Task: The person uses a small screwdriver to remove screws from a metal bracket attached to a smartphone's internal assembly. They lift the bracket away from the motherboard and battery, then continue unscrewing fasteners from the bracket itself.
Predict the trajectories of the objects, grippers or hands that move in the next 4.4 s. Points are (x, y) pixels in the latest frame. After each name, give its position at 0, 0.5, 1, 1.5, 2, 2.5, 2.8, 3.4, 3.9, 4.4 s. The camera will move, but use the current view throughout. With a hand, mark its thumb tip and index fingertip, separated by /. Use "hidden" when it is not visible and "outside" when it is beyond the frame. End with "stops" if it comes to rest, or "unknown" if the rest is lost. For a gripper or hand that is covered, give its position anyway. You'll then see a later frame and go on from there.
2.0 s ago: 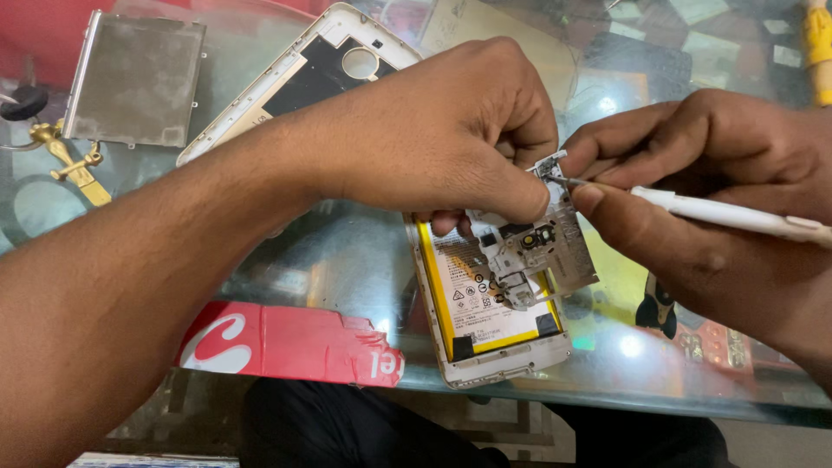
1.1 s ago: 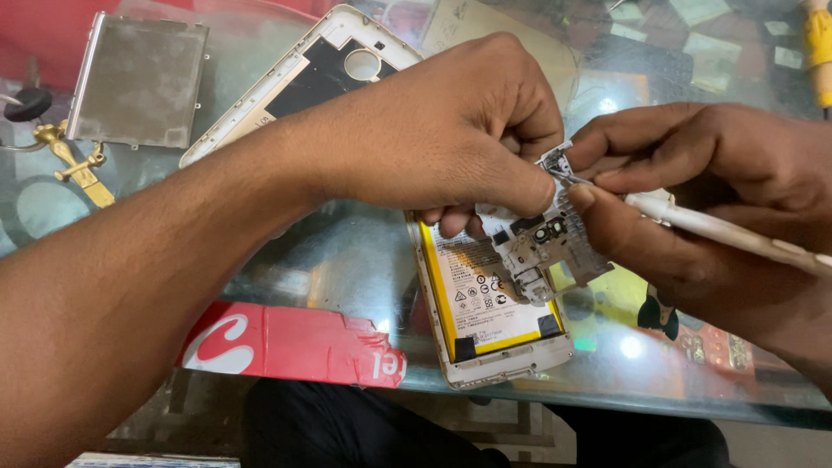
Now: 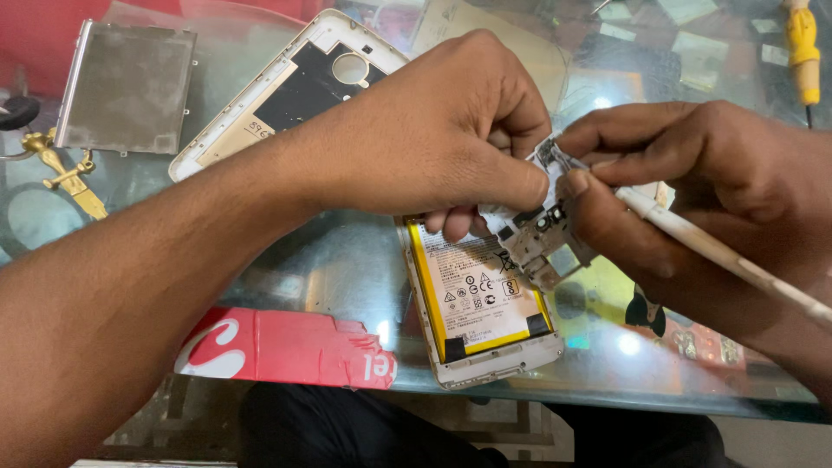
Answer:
white precision screwdriver: (709, 246) (711, 238) (713, 244) (716, 246) (716, 246) (739, 214) (755, 209) (743, 217) (755, 221) (729, 231)
silver phone bracket with camera window: (541, 221) (541, 222) (539, 225) (540, 227) (540, 227) (547, 225) (553, 224) (553, 221) (556, 228) (547, 227)
right hand: (569, 187)/(620, 158) (575, 193)/(616, 161) (576, 195)/(614, 171) (582, 193)/(619, 177) (587, 199)/(622, 175) (596, 183)/(624, 179) (605, 181)/(635, 176) (593, 186)/(622, 175) (599, 187)/(632, 174) (577, 192)/(609, 169)

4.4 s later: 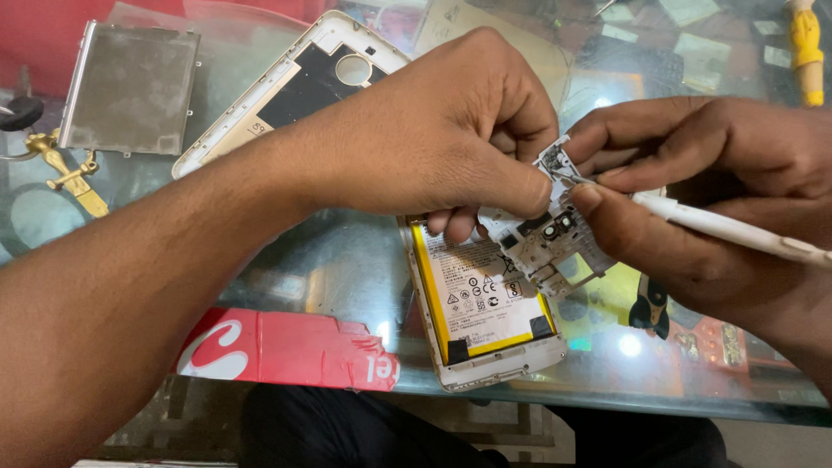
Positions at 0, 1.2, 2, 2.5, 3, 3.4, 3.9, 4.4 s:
white precision screwdriver: (734, 231) (734, 240) (730, 245) (727, 241) (717, 250) (727, 248) (729, 252) (734, 252)
left hand: (551, 206)/(513, 219) (560, 209)/(511, 222) (544, 211)/(514, 226) (539, 204)/(524, 219) (547, 193)/(522, 210) (558, 193)/(531, 212) (545, 210)/(522, 225) (540, 204)/(502, 215)
right hand: (581, 193)/(613, 170) (604, 200)/(633, 178) (594, 209)/(627, 186) (589, 207)/(617, 186) (560, 189)/(570, 176) (595, 208)/(633, 180) (594, 186)/(644, 164) (592, 196)/(640, 179)

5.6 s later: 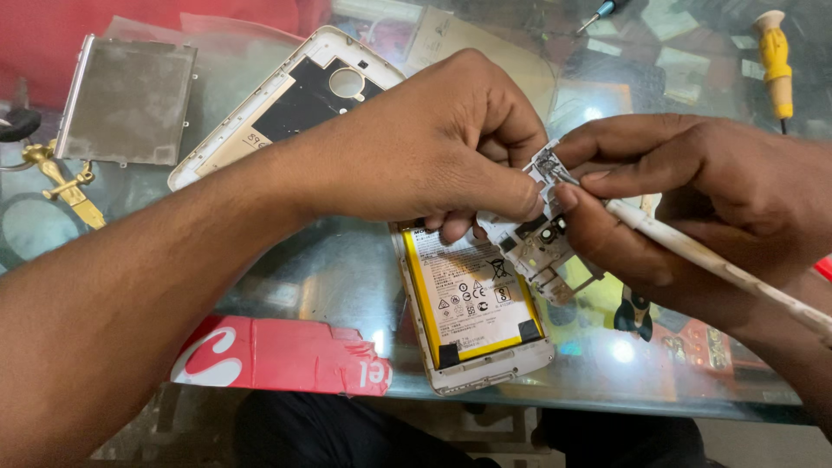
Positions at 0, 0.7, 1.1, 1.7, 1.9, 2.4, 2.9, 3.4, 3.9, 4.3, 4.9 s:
white precision screwdriver: (695, 252) (724, 233) (721, 238) (668, 228) (653, 239) (647, 261) (633, 270) (595, 294) (591, 294) stops
silver phone bracket with camera window: (543, 230) (511, 238) (481, 291) (481, 274) stops
tiny black phone component: (546, 164) (514, 174) (489, 233) (484, 217) (484, 219) (486, 216) (485, 214) (484, 212) (481, 212) (480, 209) (481, 204)
left hand: (536, 207)/(517, 219) (486, 218)/(461, 212) (454, 261)/(428, 211) (452, 237)/(490, 135) (434, 235)/(478, 118) (425, 232)/(484, 106) (428, 236)/(484, 111) (424, 238)/(473, 171) (440, 249)/(490, 190) (435, 243)/(481, 189) (436, 240)/(470, 194)
right hand: (555, 195)/(571, 190) (593, 168)/(612, 156) (607, 190)/(589, 163) (580, 218)/(590, 196) (575, 240)/(586, 224) (553, 246)/(566, 232) (538, 253)/(554, 229) (530, 287)/(549, 244) (525, 284)/(547, 246) (523, 278)/(547, 247) (518, 270)/(544, 242)

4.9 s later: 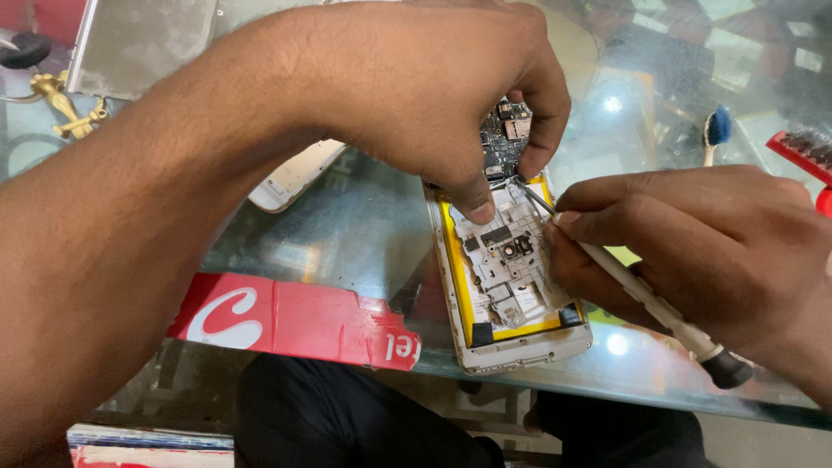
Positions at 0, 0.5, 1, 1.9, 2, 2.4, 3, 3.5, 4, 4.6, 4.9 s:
white precision screwdriver: (627, 278) (636, 281) (629, 276) (655, 269) (651, 269) (691, 267) (603, 227) (629, 207) (704, 174) (756, 144) (797, 126)
tiny black phone component: (517, 179) (516, 183) (515, 178) hidden hidden hidden hidden hidden hidden (584, 133) (575, 130)
left hand: (465, 215)/(504, 168) (459, 214)/(504, 164) (462, 215)/(499, 164) (463, 216)/(509, 162) (458, 212)/(503, 162) (454, 213)/(494, 162) (479, 217)/(549, 106) (469, 208)/(543, 106) (469, 214)/(538, 105) (533, 147)/(578, 40) (563, 140)/(576, 98)
right hand: (550, 252)/(585, 224) (557, 270)/(583, 227) (554, 251)/(585, 224) (554, 246)/(579, 210) (566, 236)/(591, 216) (581, 222)/(594, 180) (530, 191)/(539, 160) (550, 165)/(562, 143) (586, 140)/(600, 123) (622, 115)/(650, 103) (651, 112)/(681, 95)

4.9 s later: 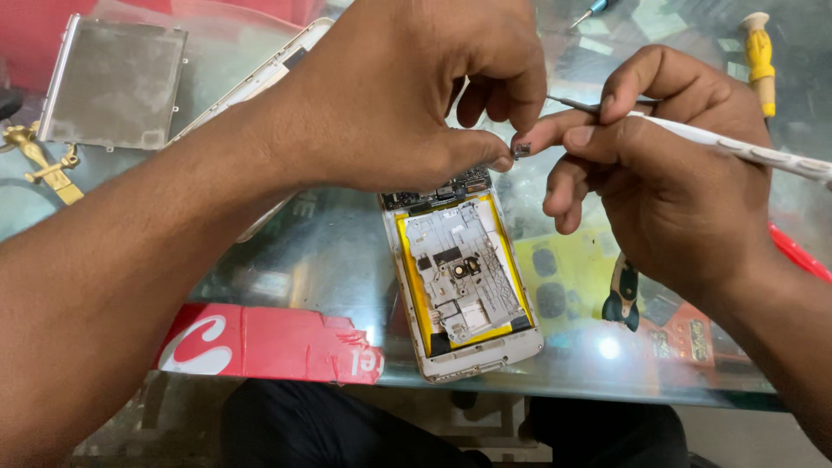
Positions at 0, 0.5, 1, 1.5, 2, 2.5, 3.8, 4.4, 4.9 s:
white precision screwdriver: (705, 138) (705, 140) (693, 160) (700, 148) (697, 150) (701, 150) (699, 159) (706, 149) (781, 248)
tiny black phone component: (521, 149) (525, 146) (530, 142) (534, 140) (535, 137) (536, 139) hidden hidden hidden
left hand: (509, 159)/(513, 123) (504, 138)/(504, 140) (511, 140)/(512, 136) (514, 146)/(520, 136) (520, 137)/(530, 129) (516, 139)/(525, 131) (514, 143)/(521, 135) (531, 135)/(542, 126) (531, 79)/(540, 78)
right hand: (585, 131)/(607, 115) (589, 127)/(612, 111) (562, 146)/(607, 116) (568, 142)/(611, 110) (565, 139)/(619, 107) (574, 136)/(626, 108) (566, 146)/(613, 118) (572, 137)/(627, 107) (609, 241)/(678, 192)

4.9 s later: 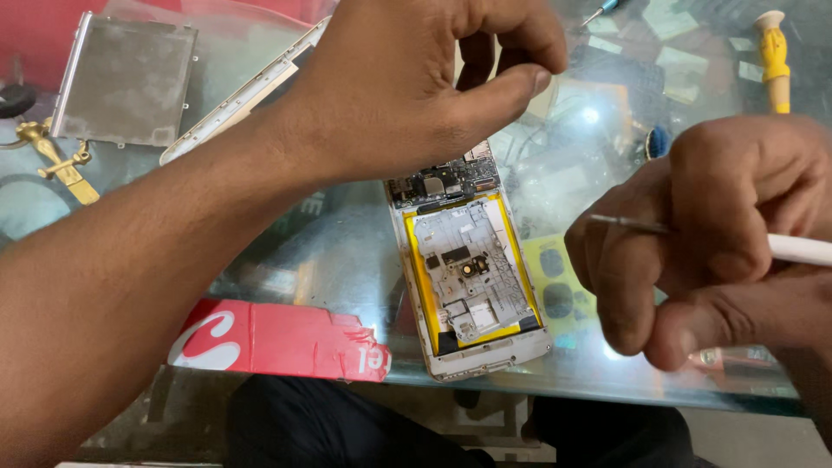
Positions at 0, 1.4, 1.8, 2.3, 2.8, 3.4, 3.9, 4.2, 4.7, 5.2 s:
white precision screwdriver: (796, 250) (635, 229) stops
left hand: (541, 77)/(550, 76) (430, 221)/(436, 198) (433, 220)/(438, 198) (434, 217)/(441, 199) (433, 207)/(441, 195) (429, 198)/(436, 189) (431, 198)/(437, 192) (431, 195)/(433, 188) (434, 195)/(437, 189) (436, 187)/(437, 184)
right hand: (618, 241)/(690, 192) (539, 224)/(561, 205) (539, 226)/(561, 208) (535, 237)/(558, 209) (539, 233)/(557, 214) (537, 236)/(555, 214) (530, 230)/(554, 211) (543, 243)/(558, 216) (533, 233)/(557, 212) (532, 230)/(554, 212)

